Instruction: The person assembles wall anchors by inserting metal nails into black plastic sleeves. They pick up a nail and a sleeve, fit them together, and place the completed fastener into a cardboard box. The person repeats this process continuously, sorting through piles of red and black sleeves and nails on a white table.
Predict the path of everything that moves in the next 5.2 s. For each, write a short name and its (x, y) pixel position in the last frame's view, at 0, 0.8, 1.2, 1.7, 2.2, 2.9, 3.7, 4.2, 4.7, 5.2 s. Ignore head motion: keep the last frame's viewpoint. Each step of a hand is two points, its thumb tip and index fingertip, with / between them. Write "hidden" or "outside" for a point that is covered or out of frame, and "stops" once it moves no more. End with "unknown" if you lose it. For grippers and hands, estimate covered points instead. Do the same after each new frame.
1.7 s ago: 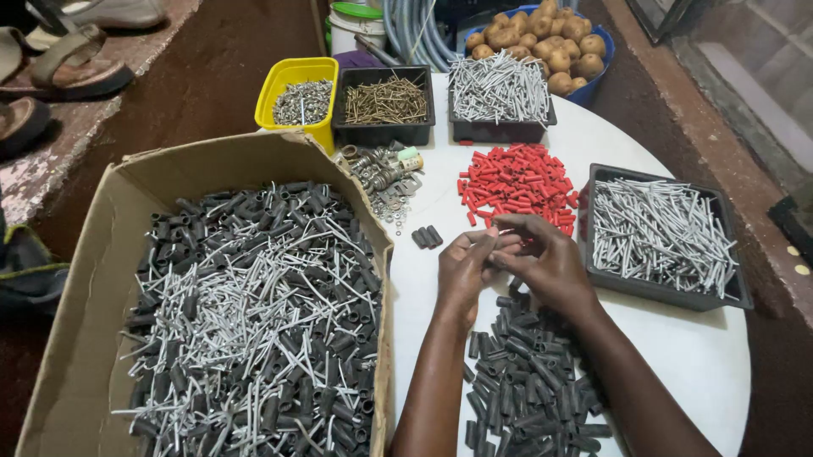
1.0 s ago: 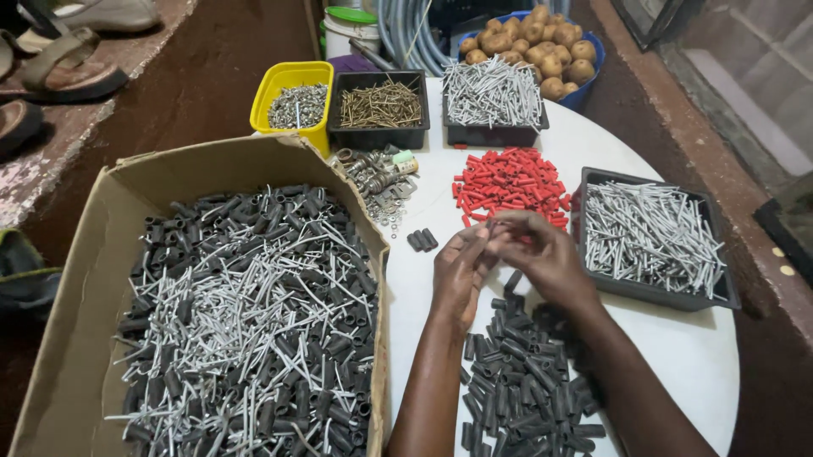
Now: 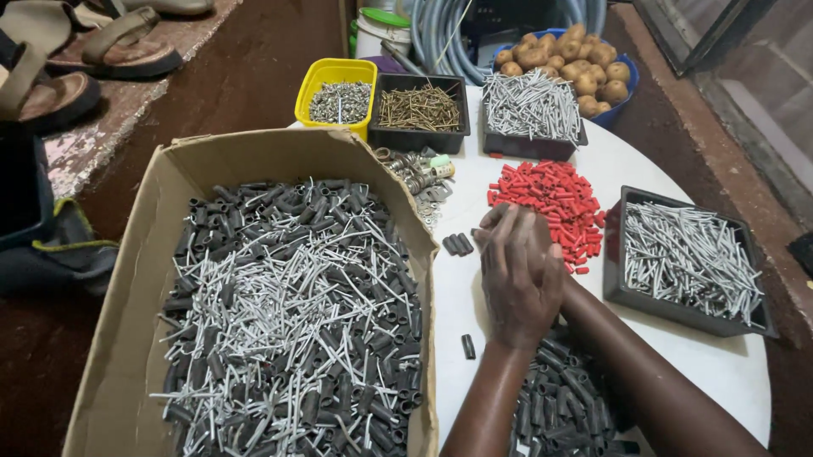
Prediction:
black plastic sleeve: (559, 295) (559, 295) (559, 295) (559, 295) (566, 296) (558, 244) (530, 243) (514, 224) (462, 229) (462, 229)
left hand: (557, 246)/(533, 213) (490, 233)/(488, 219) (496, 239)/(499, 226) (524, 248)/(522, 239) (557, 307)/(547, 295) (540, 249)/(545, 244) (513, 239)/(526, 243) (524, 239)/(531, 259) (516, 254)/(521, 263) (512, 250)/(515, 245)
right hand: (484, 239)/(488, 224) (546, 262)/(541, 249) (554, 266)/(551, 253) (535, 243)/(540, 230) (575, 238)/(573, 221) (575, 240)/(569, 229) (536, 252)/(539, 237) (521, 231)/(519, 214) (473, 225)/(468, 211) (524, 319)/(535, 311)

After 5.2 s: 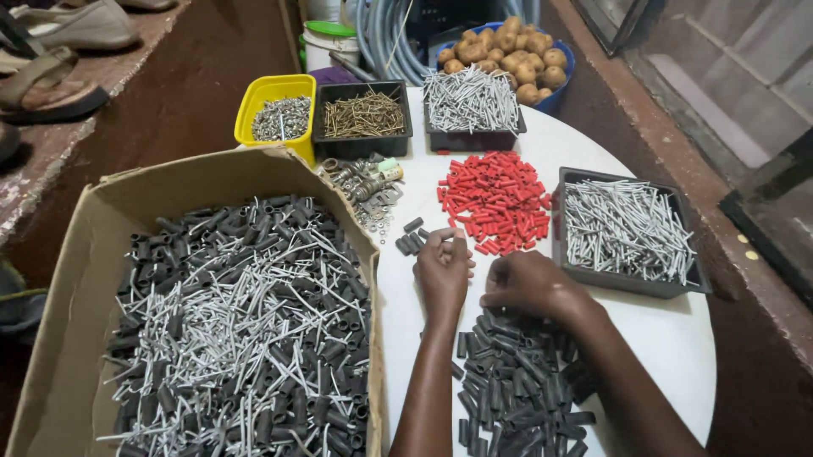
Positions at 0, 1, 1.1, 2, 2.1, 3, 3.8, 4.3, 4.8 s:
black plastic sleeve: hidden (459, 226) (461, 227) (459, 233) (460, 234) (448, 228) (437, 232) (445, 232) (459, 230)
left hand: (460, 238)/(463, 233) (463, 236)/(461, 223) (465, 236)/(461, 222) (452, 236)/(456, 228) (453, 234)/(457, 228) (442, 230)/(442, 224) (444, 234)/(436, 223) (447, 235)/(443, 226) (458, 234)/(457, 226)
right hand: (480, 304)/(492, 294) (545, 198)/(542, 189) (531, 199)/(529, 189) (480, 240)/(480, 225) (480, 239)/(481, 224) (534, 205)/(531, 208) (513, 231)/(505, 223) (466, 206)/(463, 197) (481, 220)/(481, 210)

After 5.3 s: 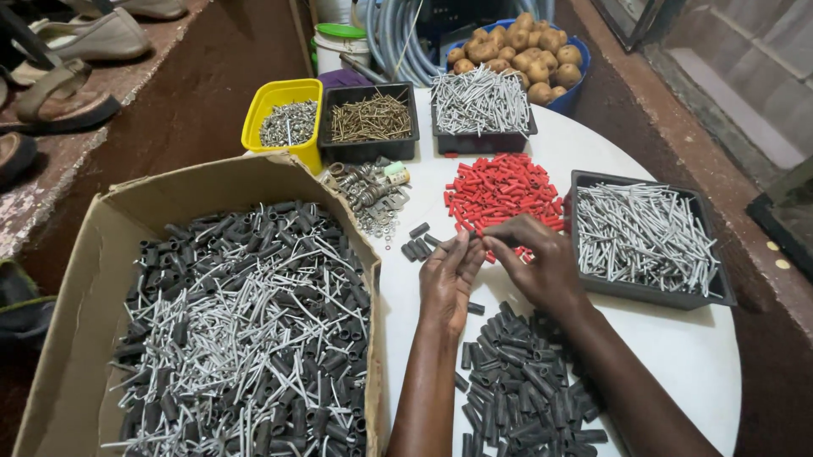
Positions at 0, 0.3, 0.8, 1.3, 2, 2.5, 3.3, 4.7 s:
black plastic sleeve: (471, 236) (469, 239) (456, 237) (459, 233) (469, 237) (486, 249) (479, 229) hidden
red plastic insert: (480, 234) (476, 238) (464, 240) (469, 241) hidden hidden hidden hidden
left hand: (462, 236)/(467, 238) (460, 235)/(467, 239) (445, 230)/(455, 227) (449, 228)/(457, 221) (461, 231)/(466, 221) (480, 238)/(487, 223) (492, 238)/(499, 229) (431, 233)/(445, 228)
right hand: (486, 242)/(483, 231) (485, 249)/(479, 249) (471, 254)/(467, 248) (475, 244)/(473, 233) (473, 248)/(482, 237) (479, 272)/(483, 234) (477, 226)/(478, 197) (485, 315)/(492, 297)

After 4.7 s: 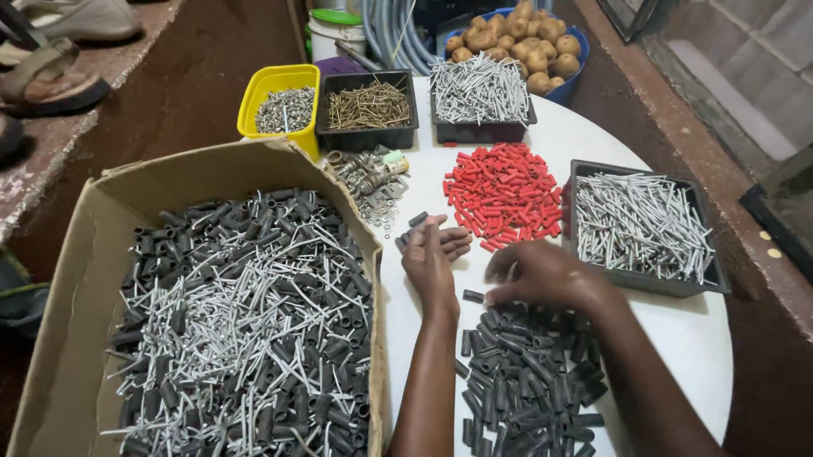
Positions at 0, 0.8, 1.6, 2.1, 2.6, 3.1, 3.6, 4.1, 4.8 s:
black plastic sleeve: (473, 296) (496, 241) (488, 247) (467, 229) (468, 228) (478, 226) (479, 233) (476, 225) (495, 217)
left hand: (432, 221)/(445, 217) (483, 238)/(482, 222) (490, 259)/(494, 245) (479, 226)/(483, 217) (456, 221)/(476, 218) (471, 223)/(480, 222) (474, 222)/(475, 218) (461, 220)/(476, 204) (486, 234)/(487, 215)
right hand: (486, 303)/(492, 285) (507, 231)/(499, 219) (502, 243)/(508, 233) (517, 213)/(512, 199) (492, 226)/(489, 216) (488, 222)/(489, 213) (469, 256)/(471, 219) (482, 234)/(487, 213) (492, 231)/(489, 212)

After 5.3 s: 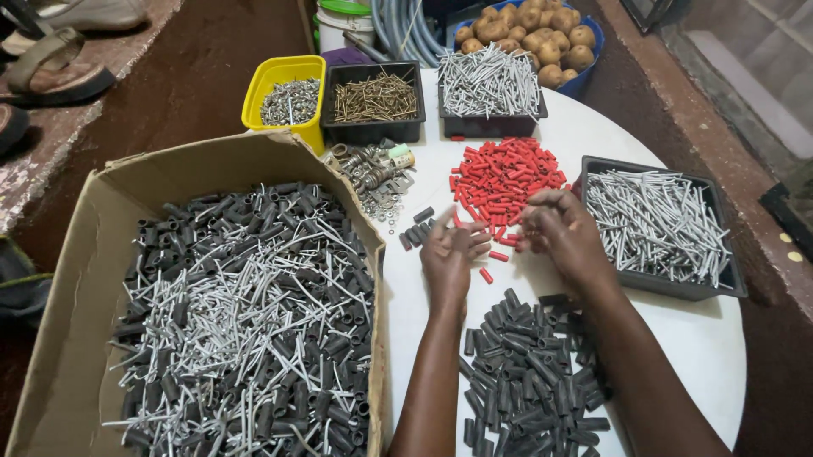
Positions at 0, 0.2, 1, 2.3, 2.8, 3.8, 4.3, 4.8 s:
black plastic sleeve: hidden hidden hidden (414, 227) (430, 221) (493, 230) (485, 225) (441, 248)
red plastic insert: hidden hidden hidden (484, 227) (467, 221) hidden hidden hidden
left hand: (466, 233)/(456, 210) (472, 234)/(479, 215) (484, 226)/(484, 212) (425, 224)/(415, 217) (444, 221)/(432, 216) (478, 224)/(491, 227) (471, 222)/(482, 224) (399, 219)/(415, 217)
right hand: (533, 218)/(532, 200) (520, 217)/(519, 203) (489, 245)/(479, 193) (484, 235)/(490, 228) (474, 216)/(481, 212) (503, 230)/(498, 218) (490, 233)/(488, 213) (450, 256)/(446, 242)

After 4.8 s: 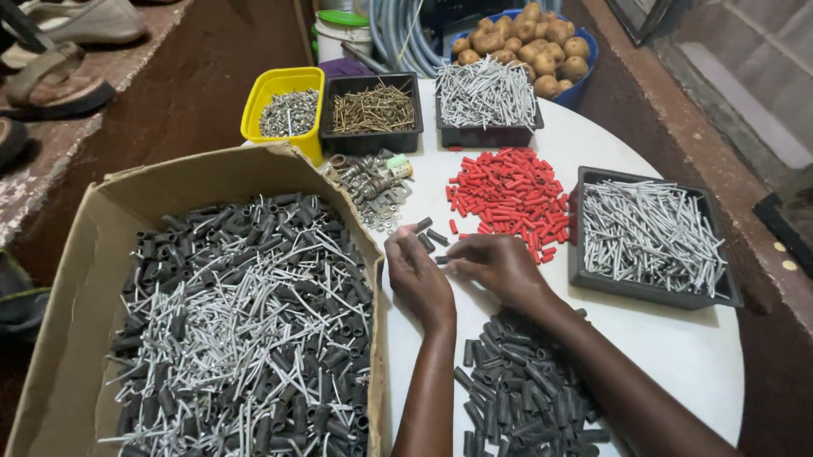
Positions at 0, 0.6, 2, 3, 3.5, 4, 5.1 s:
black plastic sleeve: (442, 260) hidden (423, 271) stops
black plastic sleeve: hidden (510, 312) (500, 265) (492, 247) (470, 252) (469, 252) (483, 245)
left hand: (400, 232)/(417, 230) (405, 232)/(420, 229) (507, 247)/(513, 251) (490, 244)/(490, 244) (489, 248)/(489, 238) (484, 249)/(486, 240) (472, 248)/(479, 231)
right hand: (451, 268)/(446, 254) (512, 332)/(518, 320) (499, 278)/(505, 261) (494, 185)/(490, 174) (530, 187)/(524, 171) (542, 213)/(544, 203) (540, 209)/(550, 194)

